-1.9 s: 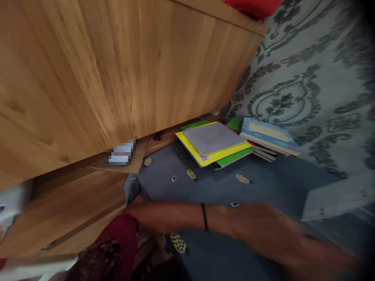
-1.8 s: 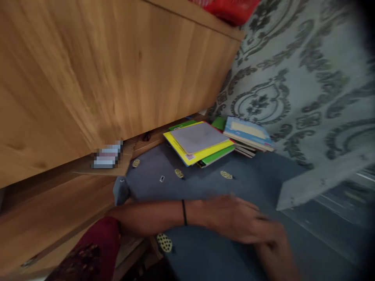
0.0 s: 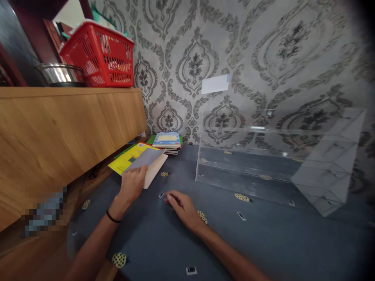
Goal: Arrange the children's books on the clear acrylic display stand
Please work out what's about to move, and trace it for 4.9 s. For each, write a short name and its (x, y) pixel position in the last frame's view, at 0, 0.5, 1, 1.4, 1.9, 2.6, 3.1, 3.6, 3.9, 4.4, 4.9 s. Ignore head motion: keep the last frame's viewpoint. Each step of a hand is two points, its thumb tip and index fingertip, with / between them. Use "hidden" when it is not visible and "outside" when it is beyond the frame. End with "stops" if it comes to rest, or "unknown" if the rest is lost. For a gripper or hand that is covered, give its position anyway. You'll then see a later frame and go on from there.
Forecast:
gray notebook: (148, 163) (171, 178) (170, 173) (169, 170) stops
yellow children's book: (131, 158) (131, 158) (131, 158) (136, 158) (149, 183) (193, 230) stops
left hand: (141, 172)/(143, 174) (170, 191)/(169, 192) (141, 177)/(139, 165) (133, 175)/(134, 172) (163, 198)/(160, 200) (199, 232)/(201, 210) (180, 199)/(182, 188) (172, 196)/(182, 187) (171, 195)/(180, 187) (169, 191)/(172, 187) (161, 188)/(171, 179)
right hand: (166, 195)/(163, 199) (174, 183)/(168, 181) unknown

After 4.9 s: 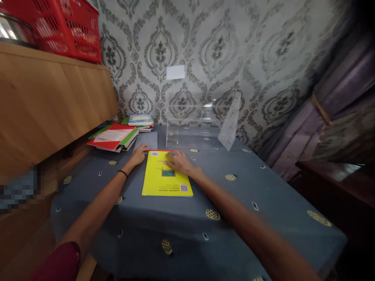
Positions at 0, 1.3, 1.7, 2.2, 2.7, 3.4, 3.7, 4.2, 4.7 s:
left hand: (143, 153)/(150, 146) (147, 153)/(151, 150) (149, 155)/(153, 150) (146, 155)/(151, 150) (147, 153)/(151, 149) (153, 162)/(154, 157) (156, 159)/(161, 154) (160, 156)/(167, 154) (162, 157)/(167, 155)
right hand: (166, 161)/(165, 157) (165, 169)/(160, 162) (173, 160)/(171, 154) (176, 160)/(173, 155) (175, 158)/(173, 154) (176, 159)/(175, 154) (184, 165)/(184, 162) (176, 155)/(172, 153) (172, 155)/(172, 150)

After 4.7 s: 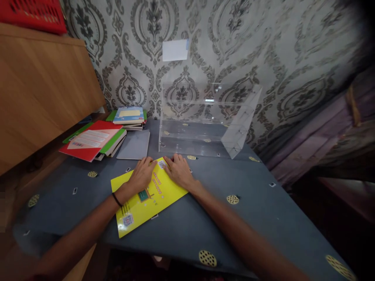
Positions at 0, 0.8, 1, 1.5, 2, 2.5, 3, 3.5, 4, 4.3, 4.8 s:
yellow children's book: (148, 194) (147, 193) (147, 193) (145, 193) (153, 202) (153, 195) stops
left hand: (151, 167)/(159, 163) (156, 166)/(164, 161) (156, 165)/(164, 160) (157, 165)/(164, 161) (158, 166)/(155, 167) (177, 179)/(184, 177) (177, 178)/(183, 176) (169, 171)/(176, 167) (170, 172)/(176, 169) stops
right hand: (164, 165)/(164, 157) (176, 176)/(172, 172) (180, 182)/(175, 178) (184, 196)/(180, 187) (189, 183)/(185, 179) (188, 185)/(184, 180) (178, 215)/(176, 203) (180, 197)/(173, 190) (177, 221)/(167, 214) (175, 240)/(162, 231) (172, 245)/(155, 241)

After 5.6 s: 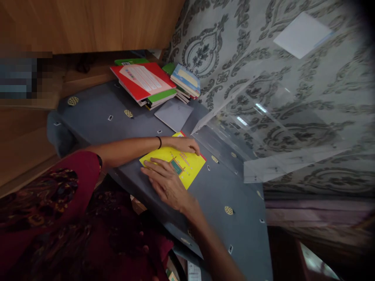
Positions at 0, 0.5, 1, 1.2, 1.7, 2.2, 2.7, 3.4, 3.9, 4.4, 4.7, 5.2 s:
yellow children's book: (175, 161) (175, 161) (175, 161) (175, 161) (177, 165) (200, 160) (188, 171) (185, 168) stops
left hand: (193, 151)/(198, 156) (192, 152)/(196, 158) (193, 151)/(196, 158) (193, 149)/(195, 154) (177, 139)/(182, 133) (209, 146)/(217, 141) unknown
right hand: (151, 179)/(139, 171) (160, 190)/(146, 183) (187, 214)/(177, 208) (187, 213)/(179, 208) (190, 214)/(181, 210) (187, 203)/(178, 198) (247, 182)/(227, 173) (189, 174)/(183, 163) (175, 157)/(159, 152) (162, 162)/(151, 155) (165, 155)/(157, 147) (169, 146)/(167, 135)

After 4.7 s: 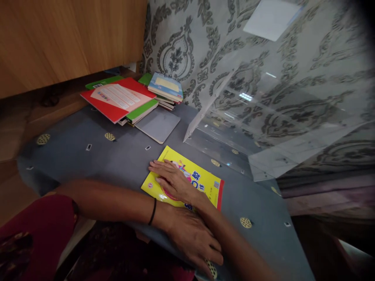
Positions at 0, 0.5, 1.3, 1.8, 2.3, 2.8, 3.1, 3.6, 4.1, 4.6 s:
left hand: (211, 277)/(207, 264) (211, 276)/(207, 260) (214, 280)/(214, 262) (209, 201)/(208, 203) (194, 173)/(194, 174) (195, 173)/(194, 174) (195, 173)/(196, 174) (197, 178)/(199, 180) (207, 242)/(213, 244) (209, 243)/(211, 242)
right hand: (155, 178)/(145, 169) (160, 164)/(155, 152) (185, 176)/(179, 164) (205, 187)/(198, 176) (219, 187)/(211, 180) (225, 189)/(217, 182) (229, 191)/(221, 191) (231, 234)/(213, 234) (211, 224)/(225, 198) (218, 183)/(228, 170)

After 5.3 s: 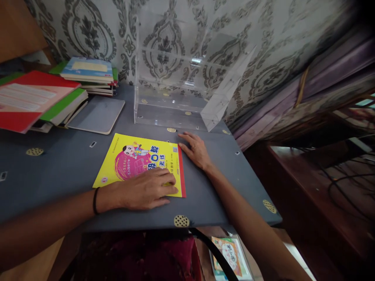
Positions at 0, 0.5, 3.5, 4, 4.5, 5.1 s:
yellow children's book: (142, 165) (142, 165) (172, 131) (172, 127) (180, 118) (174, 127)
left hand: (171, 200)/(177, 197) (169, 197)/(173, 195) (166, 167)/(160, 168) (159, 145)/(163, 140) (136, 121)/(151, 124) (146, 131)/(152, 130)
right hand: (179, 143)/(177, 136) (174, 158)/(166, 155) unknown

